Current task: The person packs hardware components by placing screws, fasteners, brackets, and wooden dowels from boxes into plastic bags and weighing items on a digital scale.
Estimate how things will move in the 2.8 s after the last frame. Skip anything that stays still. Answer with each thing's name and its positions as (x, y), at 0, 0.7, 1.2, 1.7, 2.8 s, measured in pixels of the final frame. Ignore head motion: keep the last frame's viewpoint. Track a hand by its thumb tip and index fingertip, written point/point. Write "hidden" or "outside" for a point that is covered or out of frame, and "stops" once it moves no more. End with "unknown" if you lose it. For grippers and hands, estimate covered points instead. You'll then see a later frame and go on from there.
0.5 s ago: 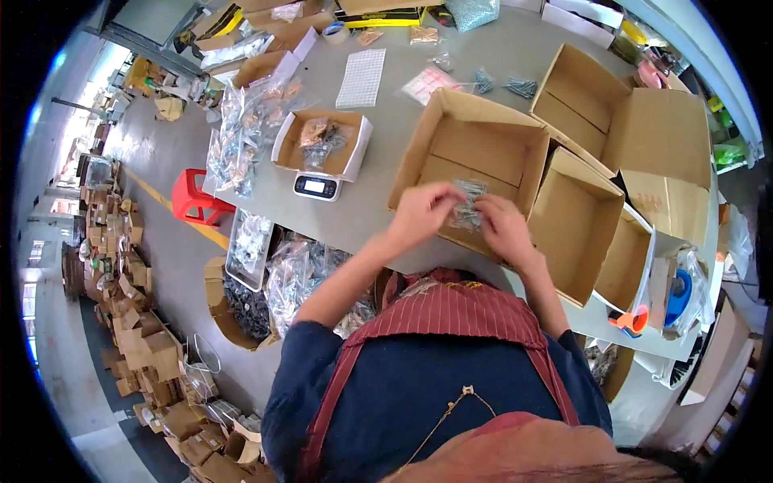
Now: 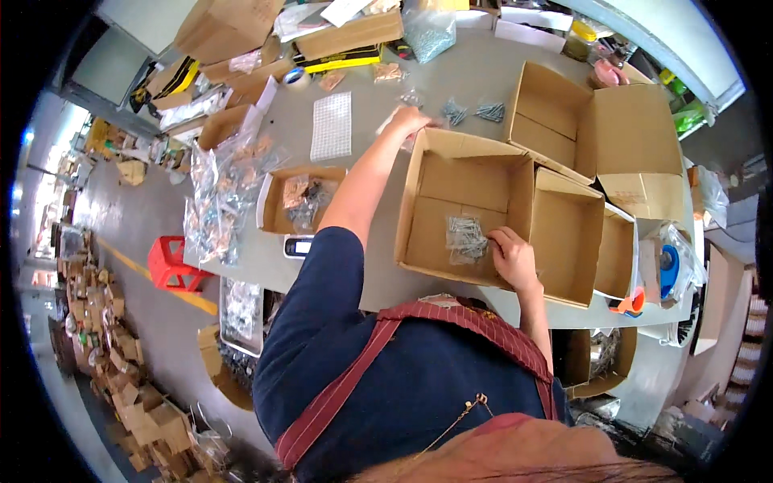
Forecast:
clear plastic pack of small zip bags: (397, 126) (439, 223) (481, 269) (452, 249) (443, 264)
left hand: (431, 120)/(423, 125) (449, 191)/(453, 180) (477, 267)/(489, 242) (419, 247)/(414, 223) (384, 242)/(386, 227)
right hand: (498, 243)/(493, 235) (453, 229)/(437, 220) (459, 267)/(444, 242) (517, 247)/(517, 220) (500, 244)/(494, 231)

